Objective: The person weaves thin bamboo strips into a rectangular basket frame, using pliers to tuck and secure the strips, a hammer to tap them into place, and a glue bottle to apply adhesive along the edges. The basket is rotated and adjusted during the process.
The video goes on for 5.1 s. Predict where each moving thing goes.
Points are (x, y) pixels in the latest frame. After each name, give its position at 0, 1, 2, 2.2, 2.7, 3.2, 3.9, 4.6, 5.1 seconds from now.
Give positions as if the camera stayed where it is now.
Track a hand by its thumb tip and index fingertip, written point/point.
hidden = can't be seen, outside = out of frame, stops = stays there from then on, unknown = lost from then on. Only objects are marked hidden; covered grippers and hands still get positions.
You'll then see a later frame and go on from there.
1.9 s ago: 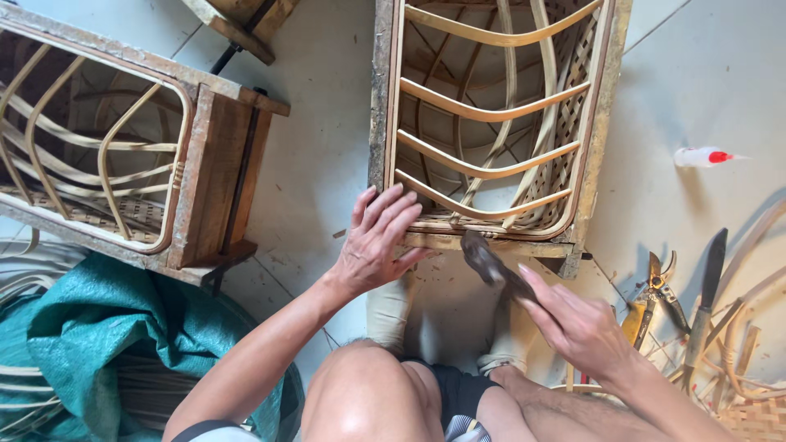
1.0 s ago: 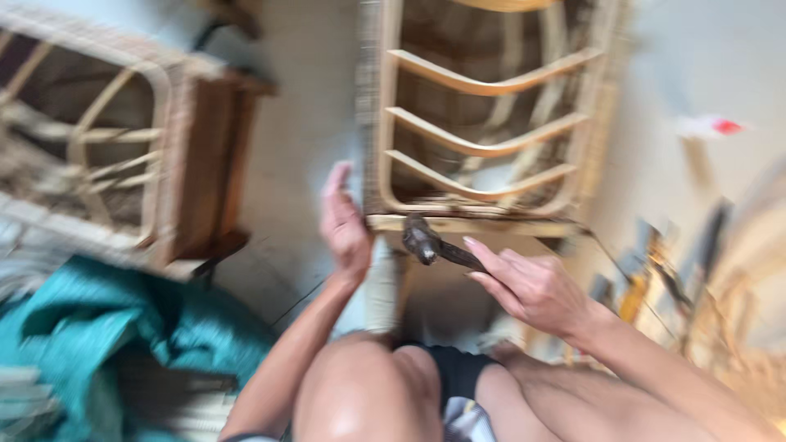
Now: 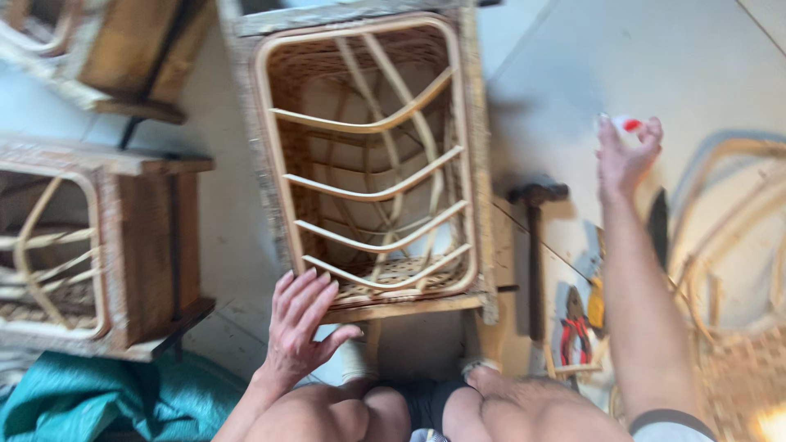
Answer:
glue bottle with red cap: (623, 125) (333, 28) (383, 23) (389, 22) (426, 23) (467, 21) (494, 91) (491, 126) (491, 164)
left hand: (353, 317)/(331, 281) (278, 71)/(201, 25) (281, 74)/(201, 23) (281, 74)/(197, 21) (281, 76)/(194, 17) (283, 79)/(197, 21) (281, 85)/(200, 26) (280, 80)/(205, 21) (277, 77)/(223, 35)
right hand: (612, 124)/(655, 116) (351, 52)/(335, 10) (401, 46)/(389, 9) (408, 46)/(398, 10) (442, 47)/(433, 12) (482, 45)/(482, 9) (476, 110)/(488, 95) (491, 122)/(487, 136) (488, 160)/(487, 170)

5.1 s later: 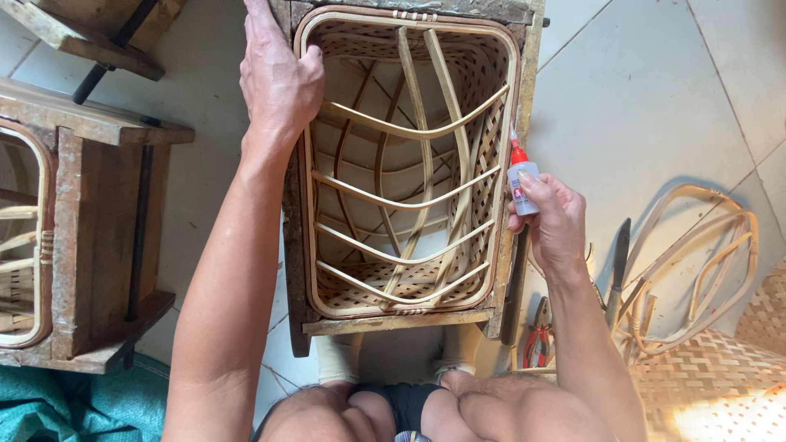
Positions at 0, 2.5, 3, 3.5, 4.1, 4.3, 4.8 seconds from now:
glue bottle with red cap: (523, 182) (529, 310) (522, 294) (519, 298) (499, 301) (476, 301) (448, 305)
bamboo basket in wooden mold: (405, 162) (408, 185) (393, 183) (392, 185) (389, 186) (393, 186) (385, 183)
left hand: (307, 50)/outside (311, 142)/(301, 128) (324, 285)/(273, 229) (323, 287)/(269, 234) (320, 288)/(269, 237) (313, 283)/(270, 238) (289, 278)/(270, 246)
right hand: (529, 179)/(520, 186) (524, 326)/(540, 297) (532, 308)/(529, 280) (530, 313)/(524, 282) (507, 316)/(504, 286) (489, 320)/(485, 287) (459, 324)/(455, 292)

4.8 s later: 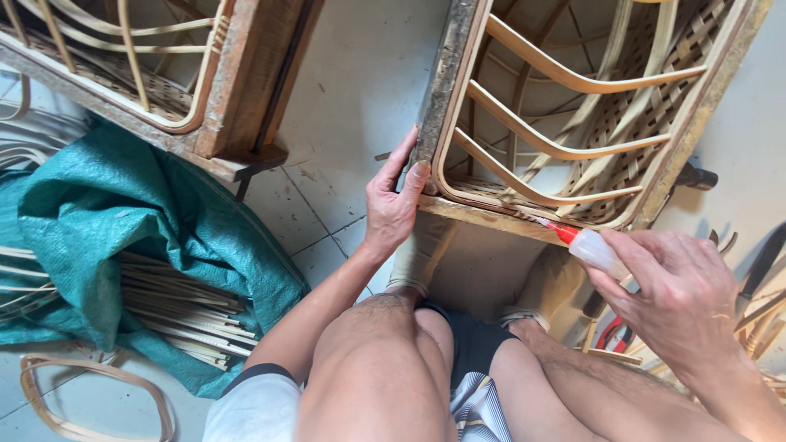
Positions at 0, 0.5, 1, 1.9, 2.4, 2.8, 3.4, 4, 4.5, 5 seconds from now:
glue bottle with red cap: (593, 248) (576, 244) (528, 226) (465, 103) (441, 107) outside (476, 0) outside outside outside
bamboo basket in wooden mold: (580, 88) (580, 87) (570, 75) (567, 67) (562, 63) (579, 65) (581, 55) (580, 44) (579, 39) (581, 36)
left hand: (426, 167)/(414, 130) (423, 166)/(413, 131) (417, 166)/(411, 135) (408, 170)/(406, 140) (408, 170)/(406, 140) (411, 170)/(406, 143) stops
right hand: (597, 273)/(613, 235) (576, 265)/(589, 228) (537, 251)/(539, 211) (502, 101)/(456, 76) (477, 98)/(435, 79) outside outside outside outside outside

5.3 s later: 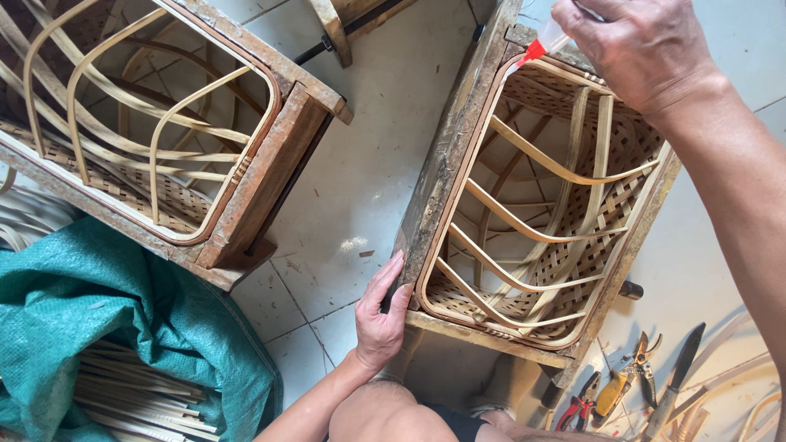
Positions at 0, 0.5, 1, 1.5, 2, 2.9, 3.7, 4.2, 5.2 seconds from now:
glue bottle with red cap: (553, 36) (615, 85) (605, 80) (633, 106) (681, 127) (713, 148) (672, 247) (672, 234) (627, 307)
right hand: (591, 16)/(580, 16) (613, 110)/(634, 75) (618, 101)/(624, 75) (642, 130)/(657, 104) (675, 151)/(699, 124) (718, 172)/(735, 147) (688, 248)/(663, 241) (689, 235)/(660, 236) (636, 309)/(618, 308)

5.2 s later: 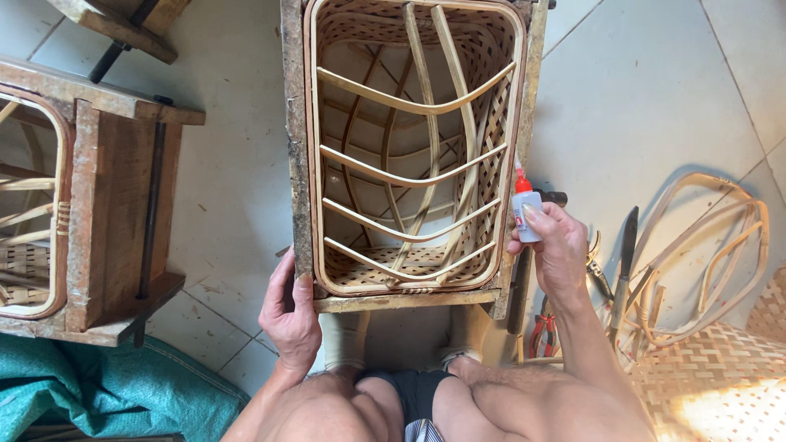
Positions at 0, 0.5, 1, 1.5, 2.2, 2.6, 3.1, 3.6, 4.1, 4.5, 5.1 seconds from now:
glue bottle with red cap: (527, 211) (537, 231) (542, 226) (526, 242) (524, 285) (555, 284) (543, 276) (526, 275) (496, 272) (474, 273) (439, 268)
bamboo basket in wooden mold: (415, 147) (414, 145) (424, 137) (427, 136) (430, 146) (426, 144) (428, 144) (429, 141) (423, 143) (417, 144) (410, 139)
left hand: (306, 276)/(293, 252) (310, 273)/(296, 248) (319, 251)/(301, 223) (323, 253)/(304, 224) (330, 249)/(308, 219) (353, 258)/(304, 208) (354, 257)/(307, 207) (353, 259)/(305, 210) (337, 250)/(300, 214) (330, 251)/(297, 217) (318, 248)/(294, 221)
right hand: (533, 210)/(522, 214) (541, 231)/(528, 228) (546, 223)/(534, 222) (531, 242)/(521, 248) (526, 288)/(519, 284) (548, 298)/(566, 273) (553, 293)/(555, 264) (534, 292)/(536, 262) (504, 292)/(504, 258) (484, 291)/(479, 257) (452, 287)/(447, 252)

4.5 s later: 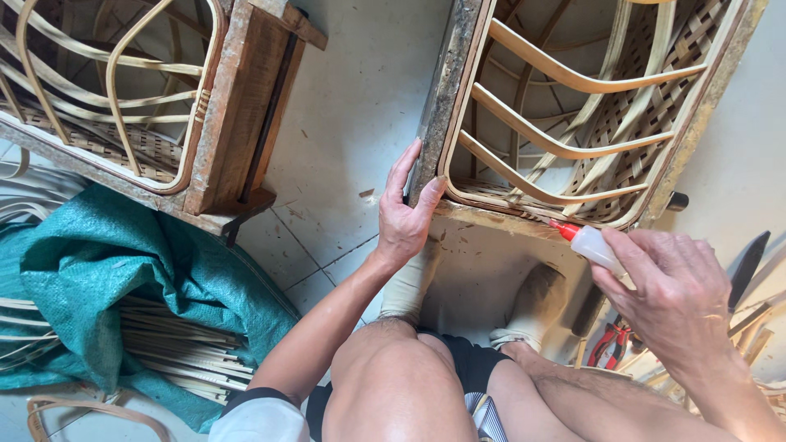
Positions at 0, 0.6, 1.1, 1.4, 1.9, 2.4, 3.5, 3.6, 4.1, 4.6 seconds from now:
glue bottle with red cap: (594, 246) (557, 230) (604, 94) (509, 67) (468, 75) outside outside outside outside outside
bamboo basket in wooden mold: (580, 88) (577, 79) (583, 66) (581, 68) (563, 66) (568, 57) (579, 40) (576, 36) (577, 29) (577, 29)
left hand: (441, 184)/(416, 142) (430, 178)/(414, 145) (419, 173)/(415, 145) stops
right hand: (597, 268)/(610, 229) (564, 253)/(575, 214) (611, 116)/(615, 64) (534, 63)/(506, 33) (501, 65)/(460, 47) outside outside outside outside outside

